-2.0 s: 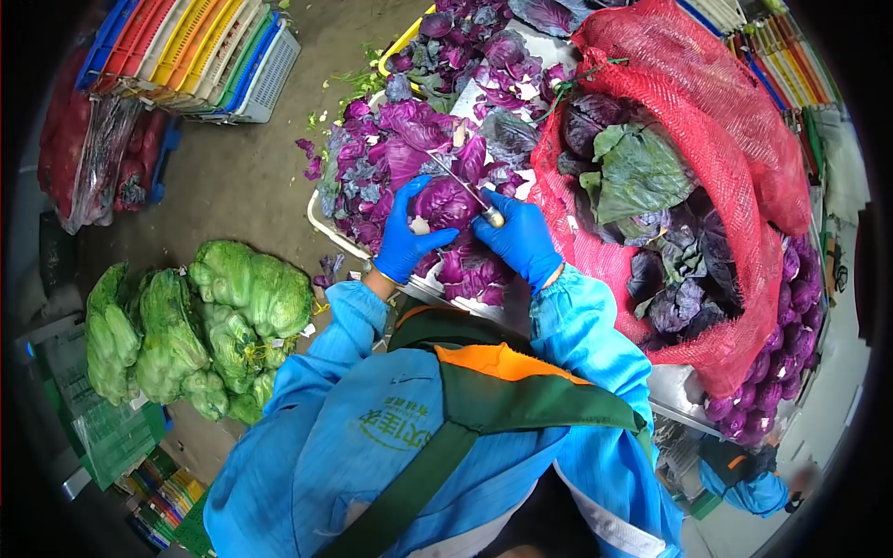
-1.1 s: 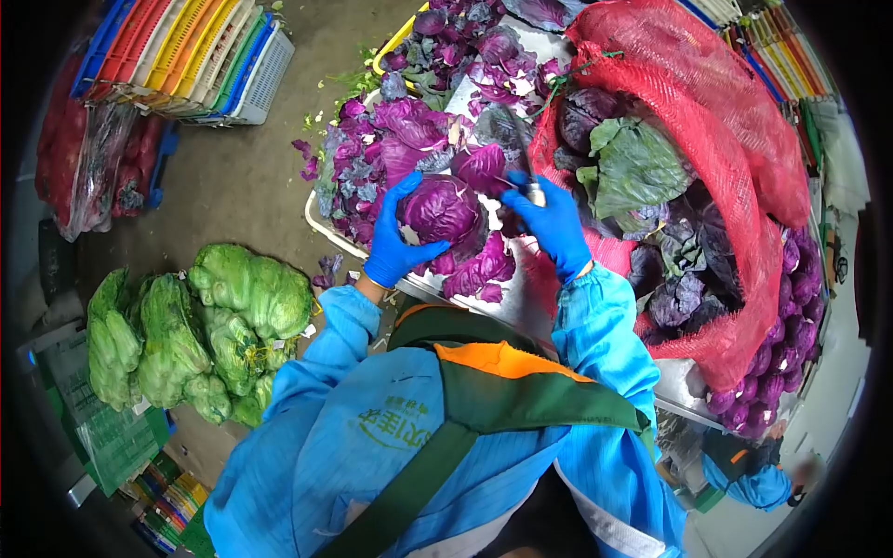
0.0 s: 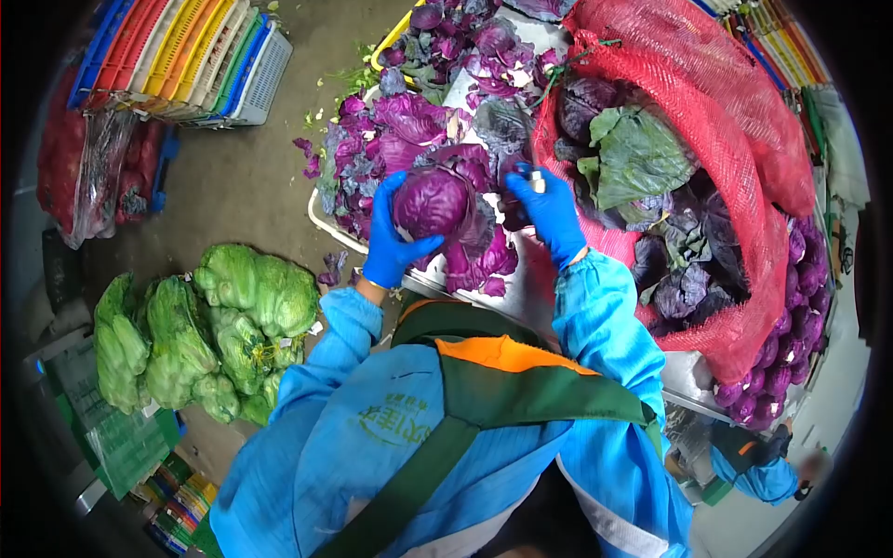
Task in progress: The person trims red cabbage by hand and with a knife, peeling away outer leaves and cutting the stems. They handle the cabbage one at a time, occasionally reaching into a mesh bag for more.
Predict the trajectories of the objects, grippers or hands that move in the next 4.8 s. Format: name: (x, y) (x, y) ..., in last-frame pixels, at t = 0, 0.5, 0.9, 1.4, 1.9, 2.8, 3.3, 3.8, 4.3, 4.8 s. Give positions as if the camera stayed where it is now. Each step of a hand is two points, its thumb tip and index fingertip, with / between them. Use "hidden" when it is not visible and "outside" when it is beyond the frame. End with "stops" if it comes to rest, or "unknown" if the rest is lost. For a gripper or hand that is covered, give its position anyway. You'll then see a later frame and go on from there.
curved knife with wooden handle: (534, 167) (520, 177) (539, 172) (478, 192) (502, 189) (531, 164) (515, 195) (550, 185) (605, 180) (552, 213)
red cabbage head: (431, 204) (435, 207) (425, 208) (435, 207) (440, 212) (442, 200) (444, 201) (457, 233) (454, 247) (467, 216)
left hand: (446, 243)/(406, 179) (436, 230)/(406, 177) (379, 215)/(419, 187) (442, 223)/(418, 168) (442, 220)/(419, 175) (407, 187)/(436, 180) (405, 208)/(440, 173) (405, 196)/(457, 191) (446, 235)/(461, 207) (458, 261)/(459, 173)
right hand: (506, 182)/(510, 180) (501, 209)/(506, 198) (521, 201)/(531, 188) (457, 237)/(473, 198) (491, 207)/(498, 210) (510, 196)/(513, 183) (497, 225)/(514, 185) (513, 220)/(515, 196) (571, 186)/(569, 186) (502, 235)/(520, 191)

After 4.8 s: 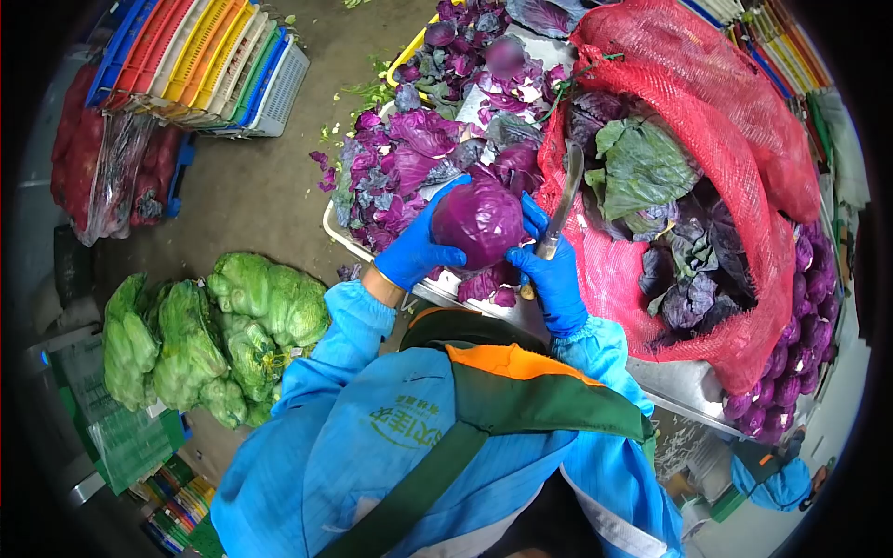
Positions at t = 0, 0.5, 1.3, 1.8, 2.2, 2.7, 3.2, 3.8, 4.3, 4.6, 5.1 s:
curved knife with wooden handle: (558, 220) (583, 231) (795, 404) (788, 386) (779, 366) (761, 334) (590, 247) (543, 244) (510, 241) (508, 226) (512, 213)
red cabbage head: (477, 223) (493, 226) (806, 379) (824, 347) hidden hidden hidden hidden hidden hidden hidden
red cabbage head: hidden hidden (712, 315) (687, 291) (722, 302) (715, 326) (558, 236) (479, 232) (489, 223) (485, 219) (479, 235)
large gray-green cabbage leaf: hidden hidden hidden hidden hidden hidden hidden (546, 159) (514, 145) stops
left hand: (468, 264)/(470, 183) (442, 217)/(491, 199) (706, 287)/(722, 258) (657, 290)/(673, 255) (695, 317)/(711, 277) (654, 296)/(669, 249) (541, 263)/(497, 187) (494, 259)/(464, 201) (505, 253)/(477, 193) (499, 250)/(474, 192) (439, 205)/(434, 183)
right hand: (510, 241)/(528, 200) (537, 270)/(565, 198) (798, 396)/(788, 398) (826, 357)/(820, 354) (811, 329)/(811, 320) (760, 341)/(765, 320) (566, 279)/(591, 227) (560, 179)/(574, 152) (514, 267)/(519, 252) (518, 253)/(517, 238) (514, 234)/(516, 222)

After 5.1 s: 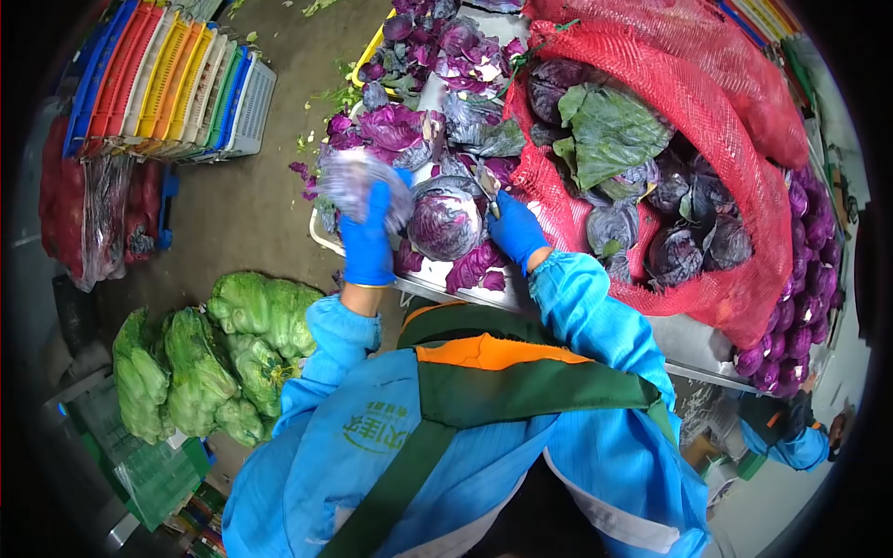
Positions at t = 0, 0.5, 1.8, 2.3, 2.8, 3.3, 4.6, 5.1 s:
curved knife with wooden handle: (486, 195) (433, 155) (470, 207) (491, 167) (442, 221) (477, 179) (448, 220) (449, 214)
red cabbage head: (445, 223) (376, 220) (437, 219) (451, 227) (441, 229) (442, 230) (426, 245) (432, 242)
left hand: (400, 199)/(394, 177) (381, 232)/(342, 200) (435, 227)/(412, 191) (458, 245)/(416, 205) (448, 246)/(420, 195) (452, 247)/(432, 196) (437, 273)/(432, 209) (442, 271)/(433, 202)
right hand: (490, 216)/(491, 203) (429, 177)/(428, 155) (471, 227)/(478, 187) (494, 185)/(498, 177) (465, 238)/(460, 195) (467, 196)/(470, 188) (444, 239)/(442, 214) (450, 235)/(447, 214)

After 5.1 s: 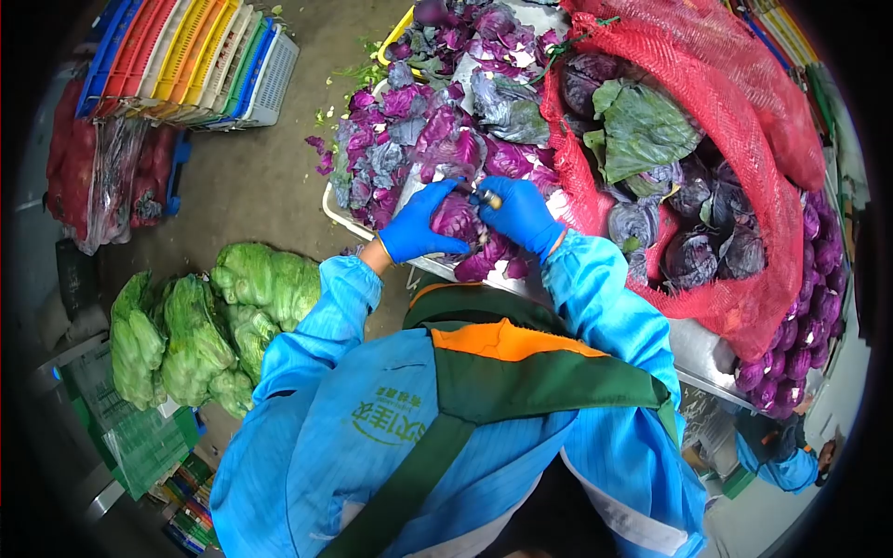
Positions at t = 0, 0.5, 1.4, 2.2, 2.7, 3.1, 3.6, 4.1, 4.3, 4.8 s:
curved knife with wooden handle: (476, 193) (474, 184) (515, 148) (513, 157) (539, 156) (481, 187) (489, 172) (475, 192) (475, 187) (543, 147)
red cabbage head: (455, 219) (454, 217) (438, 197) (471, 190) (454, 183) (457, 189) (468, 196) (466, 190) (467, 191) (451, 201)
left hand: (464, 250)/(460, 179) (461, 249)/(454, 180) (416, 190)/(432, 168) (447, 186)/(464, 184) (403, 187)/(446, 173) (453, 199)/(430, 177) (479, 226)/(448, 160) (482, 222)/(443, 153) (485, 224)/(446, 156) (461, 242)/(428, 172)
right hand: (475, 214)/(473, 193) (476, 210)/(478, 193) (501, 163)/(511, 145) (505, 176)/(511, 159) (519, 173)/(535, 152) (489, 208)/(501, 164) (496, 203)/(498, 169) (486, 215)/(495, 167) (484, 212)/(493, 166) (536, 159)/(545, 143)

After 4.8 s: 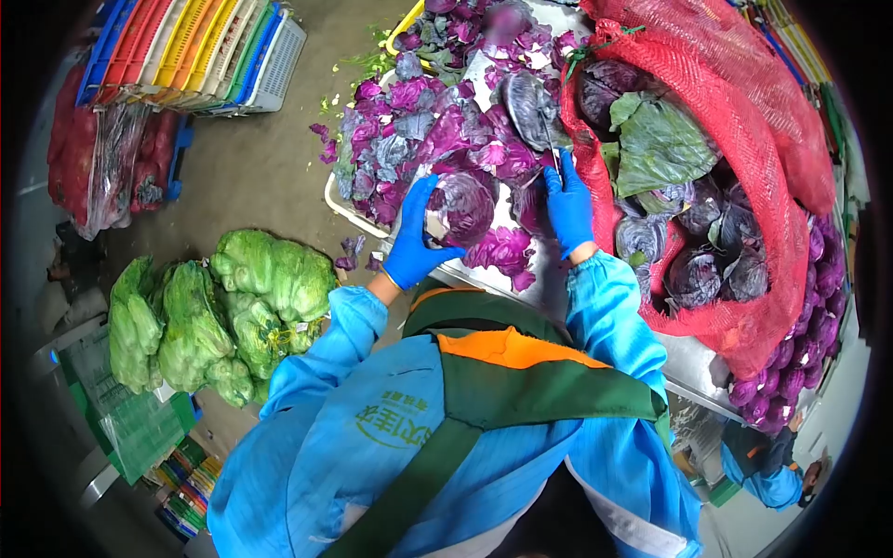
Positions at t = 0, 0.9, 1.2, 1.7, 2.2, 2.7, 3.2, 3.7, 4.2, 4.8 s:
curved knife with wooden handle: (555, 156) (515, 179) (561, 169) (501, 182) (495, 189) (529, 177) (506, 172) (551, 154) (516, 170) (570, 162)
red cabbage head: (458, 209) (474, 208) (474, 212) (473, 200) (469, 198) (473, 204) (482, 209) (480, 207) (476, 214) (446, 201)
left hand: (467, 250)/(436, 178) (474, 247)/(455, 175) (469, 249)/(458, 175) (485, 232)/(455, 162) (474, 231)/(462, 159) (474, 239)/(472, 164) (490, 249)/(486, 174) (482, 250)/(483, 173) (479, 251)/(487, 176) (446, 216)/(423, 173)
right hand: (548, 168)/(557, 152) (508, 206)/(510, 186) (530, 190)/(532, 185) (499, 212)/(512, 199) (496, 214)/(504, 187) (513, 195)/(529, 168) (506, 220)/(517, 207) (540, 182)/(542, 186) (517, 187)/(519, 173) (532, 185)/(553, 165)

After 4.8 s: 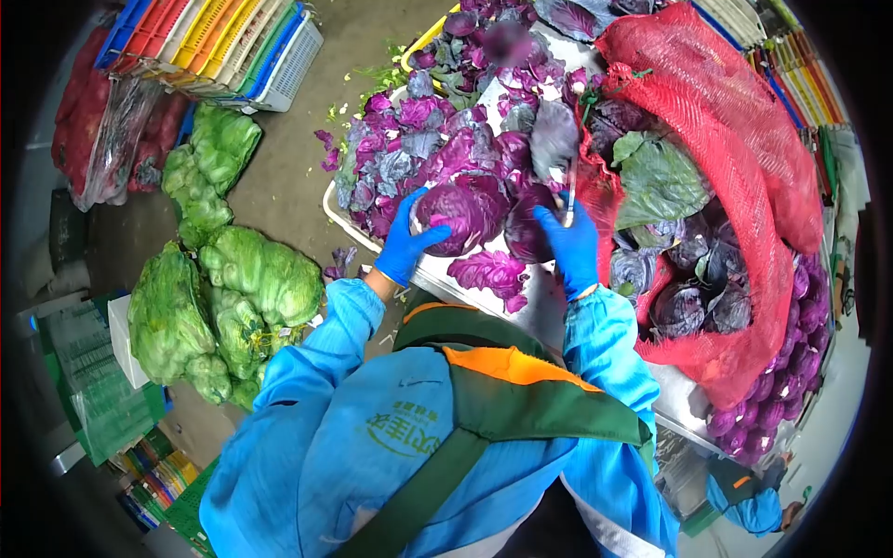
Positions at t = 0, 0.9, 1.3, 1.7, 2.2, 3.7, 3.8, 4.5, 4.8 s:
curved knife with wooden handle: (572, 193) (530, 208) (524, 210) (534, 208) (544, 213) (570, 213) (553, 231) (616, 213) (587, 218)
red cabbage head: (451, 219) (468, 207) (478, 209) (483, 208) (476, 205) (477, 216) (484, 217) (474, 226) (480, 206)
left hand: (450, 232)/(431, 189) (458, 220)/(445, 179) (478, 230)/(446, 178) (492, 236)/(447, 179) (477, 226)/(444, 182) (427, 191)/(472, 193) (437, 195)/(474, 193) (415, 202)/(471, 198) (421, 178)/(473, 176)
right hand: (535, 211)/(555, 194) (494, 238)/(516, 207) (499, 242)/(506, 215) (506, 238)/(514, 209) (517, 238)/(519, 214) (533, 235)/(562, 198) (519, 241)/(541, 201) (590, 217)/(588, 219) (549, 232)/(570, 199)

